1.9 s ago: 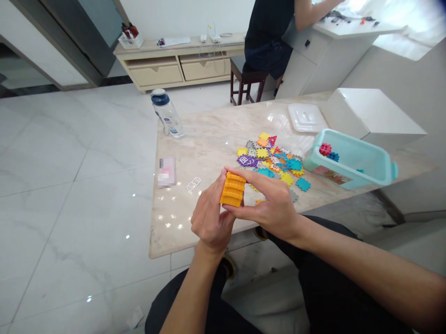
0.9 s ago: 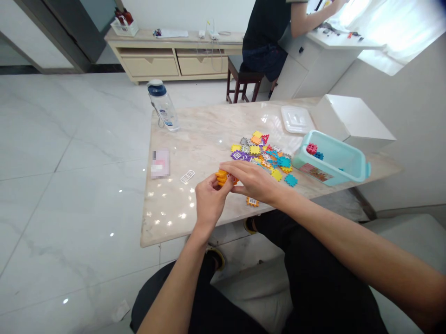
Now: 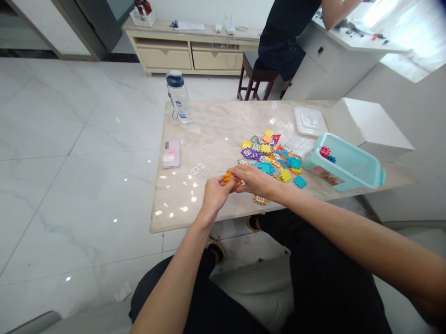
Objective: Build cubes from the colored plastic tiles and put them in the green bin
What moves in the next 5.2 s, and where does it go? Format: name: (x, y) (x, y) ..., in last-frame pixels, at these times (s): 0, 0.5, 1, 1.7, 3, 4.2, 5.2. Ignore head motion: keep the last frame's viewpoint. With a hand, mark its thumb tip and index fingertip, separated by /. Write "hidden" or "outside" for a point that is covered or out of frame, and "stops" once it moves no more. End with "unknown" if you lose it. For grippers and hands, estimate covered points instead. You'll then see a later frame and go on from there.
stack of orange tiles: (230, 179) (232, 183) (228, 189) stops
orange tile with white window: (260, 199) (260, 199) (260, 199) (260, 199) (230, 188) stops
left hand: (242, 177)/(238, 182) (198, 159)/(199, 161) (199, 161)/(203, 161) (212, 163)/(214, 162) (205, 160)/(208, 156) (194, 310)/(161, 285) outside/(233, 304)
right hand: (233, 188)/(225, 177) (234, 190)/(228, 179) (229, 195)/(225, 186) (249, 190)/(251, 183) (235, 194)/(229, 184) (337, 268)/(333, 235) (348, 264)/(337, 229)

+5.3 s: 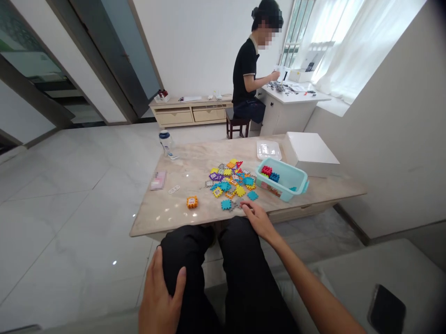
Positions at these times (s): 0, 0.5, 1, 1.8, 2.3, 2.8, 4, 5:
plain orange tile: (231, 165) (231, 165) (228, 162) (197, 317) (188, 205) (195, 200) stops
right hand: (243, 206)/(238, 203) (227, 166)/(229, 162) (225, 161)/(228, 163) (195, 310)/(188, 297) (221, 223)/(218, 221) (226, 220)/(220, 220) stops

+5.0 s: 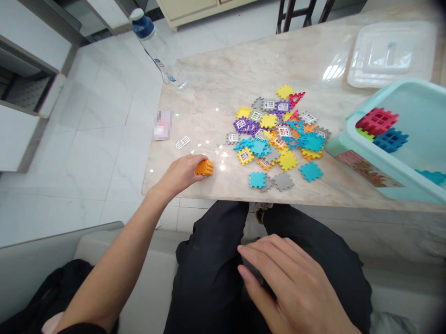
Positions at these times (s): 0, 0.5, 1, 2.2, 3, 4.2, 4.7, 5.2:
orange tile with white window: (284, 132) (284, 132) (284, 132) (284, 132) (284, 132) (284, 132) (287, 134) (259, 206)
left hand: (203, 174)/(207, 162) (204, 176)/(207, 163) (206, 175)/(209, 164) (208, 174)/(206, 165) (218, 304)/(222, 264) (190, 273)/(179, 249) (195, 256)/(190, 231) (203, 270)/(199, 246)
right hand: (248, 267)/(238, 256) (248, 266)/(239, 255) (250, 266)/(240, 255) (247, 262)/(241, 255) (242, 262)/(235, 248) (280, 155)/(271, 150) (277, 140)/(281, 135) (260, 227)/(269, 202)

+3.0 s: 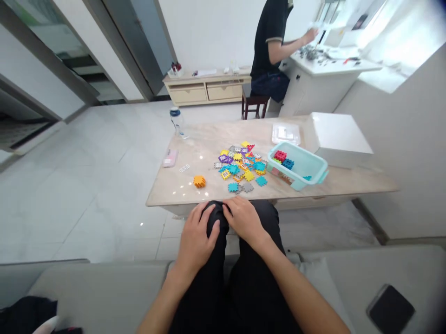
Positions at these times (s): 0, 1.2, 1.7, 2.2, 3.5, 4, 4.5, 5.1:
orange tile with white window: (247, 162) (247, 162) (249, 164) (232, 181) (205, 180) stops
left hand: (215, 219)/(217, 206) (196, 227)/(192, 209) (198, 222)/(197, 203) (204, 222)/(203, 207) (194, 248)/(190, 228) (188, 251)/(185, 232) stops
right hand: (226, 206)/(222, 204) (243, 169)/(240, 168) (244, 166)/(246, 164) (231, 178)/(236, 178) (200, 186)/(200, 178) (199, 187)/(198, 181) (201, 188)/(199, 178) (202, 189)/(202, 182)

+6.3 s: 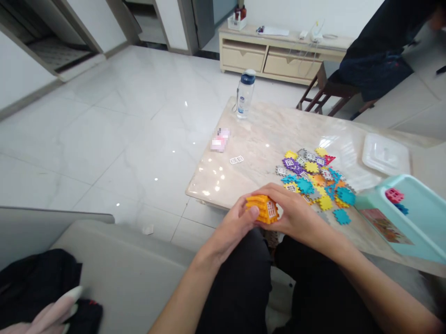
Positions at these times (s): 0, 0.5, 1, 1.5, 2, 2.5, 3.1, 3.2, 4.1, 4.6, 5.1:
stack of orange tiles: (261, 209) outside hidden outside outside outside outside outside outside outside outside
left hand: (258, 205)/(261, 195) outside unknown
right hand: (254, 219)/(250, 199) outside unknown

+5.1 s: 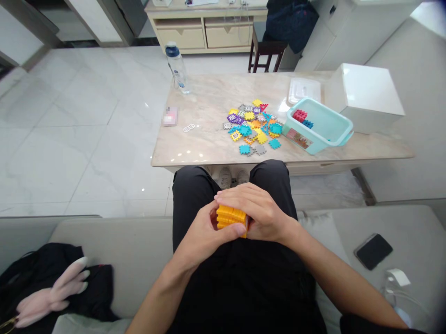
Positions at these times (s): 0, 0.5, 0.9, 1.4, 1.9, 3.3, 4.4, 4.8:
stack of orange tiles: (231, 219) (226, 211) (219, 203) (232, 235) (279, 320) (280, 162) (214, 176) (208, 170)
left hand: (248, 228)/(241, 210) (239, 215)/(230, 203) (231, 209)/(222, 199) (246, 243)/(235, 220) (273, 307)/(275, 317) (291, 161)/(280, 164) (210, 171)/(226, 175) (218, 174)/(216, 173)
right hand: (226, 223)/(215, 204) (231, 205)/(214, 196) (222, 208)/(214, 188) (246, 260)/(236, 213) outside/(264, 283) (288, 182)/(292, 141) (279, 187)/(272, 161) (213, 181)/(201, 148)

